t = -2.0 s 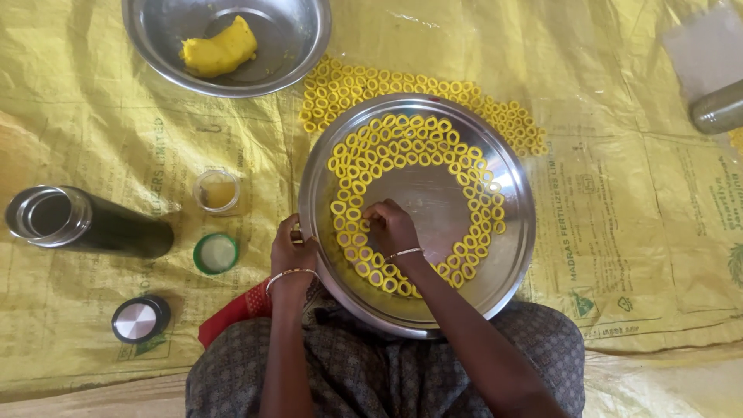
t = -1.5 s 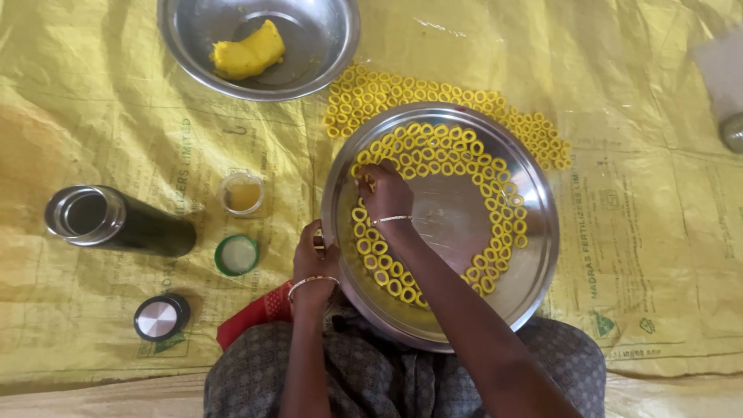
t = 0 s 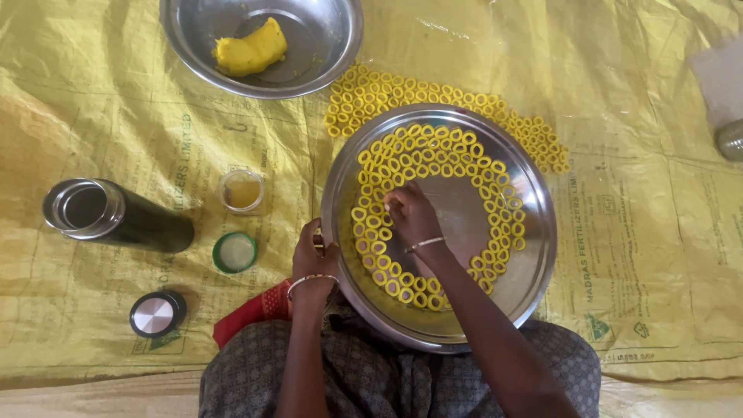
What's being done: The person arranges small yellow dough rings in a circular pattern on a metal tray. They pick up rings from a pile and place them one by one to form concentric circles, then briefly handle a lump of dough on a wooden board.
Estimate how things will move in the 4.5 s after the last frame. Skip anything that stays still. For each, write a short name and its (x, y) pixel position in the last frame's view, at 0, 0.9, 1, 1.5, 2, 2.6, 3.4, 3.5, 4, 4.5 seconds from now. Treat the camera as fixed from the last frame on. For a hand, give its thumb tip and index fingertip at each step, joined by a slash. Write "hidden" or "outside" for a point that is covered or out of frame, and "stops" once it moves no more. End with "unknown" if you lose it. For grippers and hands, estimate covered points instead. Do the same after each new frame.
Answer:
small yellow dough ring: (388, 206) (362, 181) (361, 183) hidden hidden hidden hidden hidden hidden hidden
small yellow dough ring: hidden hidden hidden (408, 212) (390, 214) (388, 206) (342, 204) (341, 203) hidden hidden
right hand: (392, 205)/(388, 201) (361, 182)/(363, 181) (363, 186)/(366, 181) (414, 216)/(413, 214) (400, 215)/(394, 210) (402, 216)/(393, 205) (344, 209)/(346, 204) (342, 212)/(344, 205) (399, 209)/(406, 207) (399, 214)/(398, 207)

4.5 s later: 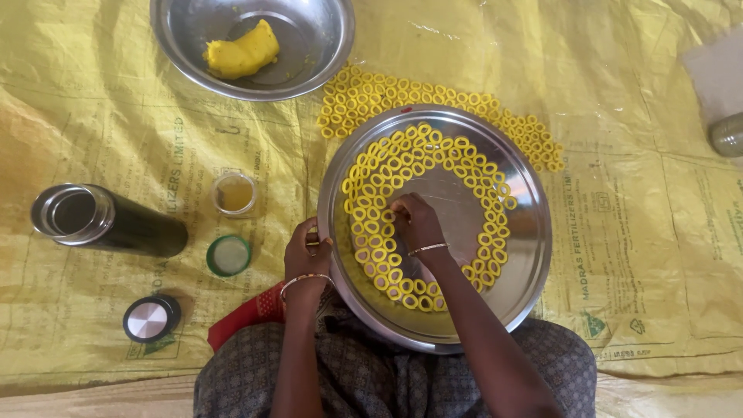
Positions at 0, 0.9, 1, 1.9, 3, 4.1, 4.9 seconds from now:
small yellow dough ring: (390, 212) (346, 215) hidden hidden hidden hidden hidden
right hand: (396, 215)/(395, 208) (350, 220)/(352, 216) (362, 217)/(365, 212) (401, 210)/(397, 204) (390, 206)/(397, 202) (398, 205)/(400, 198) (402, 203)/(405, 197)

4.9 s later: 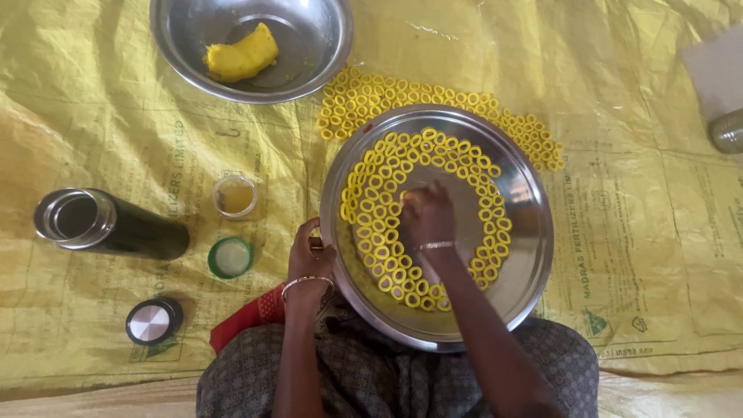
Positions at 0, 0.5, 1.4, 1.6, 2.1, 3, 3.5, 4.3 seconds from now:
round steel tray: (437, 228) (438, 228) (435, 230) (436, 229) (421, 237) (420, 244) (413, 244) (412, 248)
small yellow dough ring: (405, 197) (400, 199) (345, 228) hidden hidden hidden hidden hidden
left hand: (331, 248)/(319, 223) (336, 255)/(319, 227) (331, 247)/(320, 223) (331, 248)/(319, 221) (317, 255)/(299, 218) (317, 259)/(303, 226) (311, 252)/(300, 222) (342, 253)/(340, 247)
right hand: (404, 204)/(407, 199) (406, 201)/(406, 193) (347, 232)/(349, 225) (358, 228)/(360, 222) (393, 209)/(394, 202) (406, 213)/(402, 205) (448, 237)/(444, 230) (437, 246)/(434, 240)

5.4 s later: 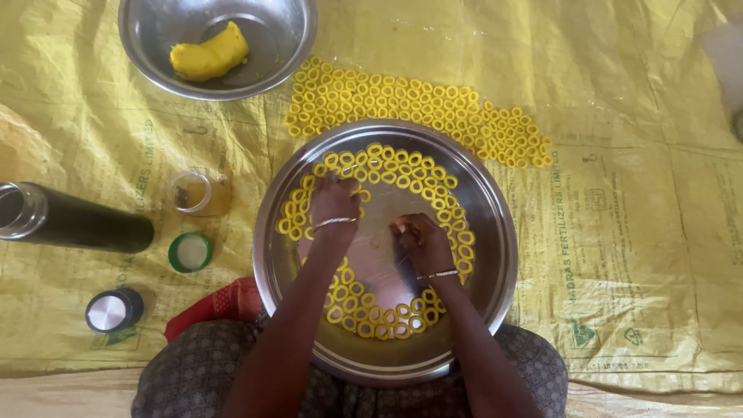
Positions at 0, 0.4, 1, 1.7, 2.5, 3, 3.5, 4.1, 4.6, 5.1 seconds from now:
round steel tray: (385, 252) (392, 251) (396, 251) stops
left hand: (358, 194)/(354, 183) (281, 226)/(261, 203) (278, 234)/(268, 206) (277, 233)/(264, 204) (275, 232)/(263, 203) (274, 231)/(262, 202) (275, 232)/(263, 204) (274, 233)/(265, 210) (271, 221)/(262, 200) (269, 227)/(265, 221)
right hand: (402, 229)/(400, 220) (384, 203)/(377, 191) (376, 200)/(370, 191) (328, 249)/(331, 237) (315, 261)/(311, 251) (324, 258)/(315, 247) (305, 249)/(304, 239) (371, 196)/(375, 193) (382, 195)/(379, 187) (375, 198)/(375, 193)

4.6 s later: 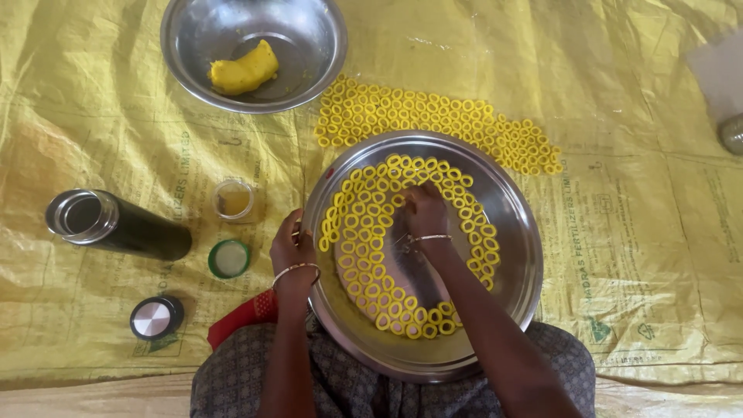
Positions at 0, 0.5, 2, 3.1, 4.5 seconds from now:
left hand: (308, 230)/(298, 210) (306, 235)/(302, 230) (311, 234)/(304, 221) (310, 238)/(302, 221) (311, 247)/(300, 217)
right hand: (407, 203)/(405, 196) (402, 205)/(401, 200) (380, 232)/(379, 227) (399, 204)/(397, 203) (412, 210)/(412, 208)

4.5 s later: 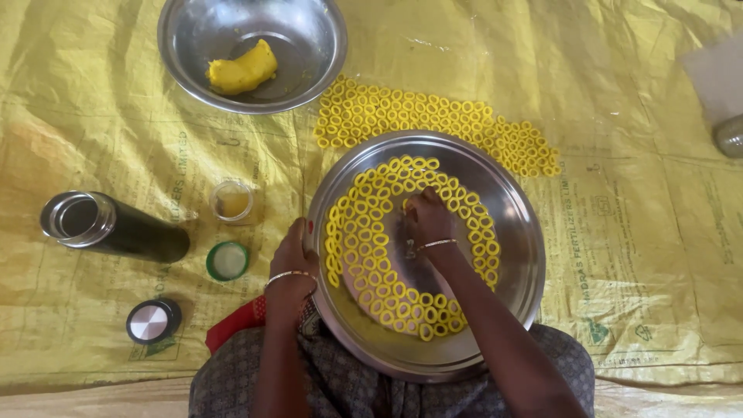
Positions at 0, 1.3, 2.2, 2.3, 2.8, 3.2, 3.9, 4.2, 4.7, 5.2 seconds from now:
left hand: (310, 249)/(300, 219) (312, 244)/(302, 219) (316, 241)/(303, 209) (316, 240)/(303, 208) (315, 242)/(305, 211) (318, 244)/(308, 225) (315, 235)/(305, 206) stops
right hand: (411, 211)/(412, 209) (364, 308)/(366, 305) (404, 209)/(398, 199) (402, 208)/(399, 199) (367, 300)/(363, 294) (363, 313)/(358, 304) (410, 200)/(406, 195) (410, 200)/(406, 194) (364, 308)/(365, 301) (421, 204)/(422, 200)

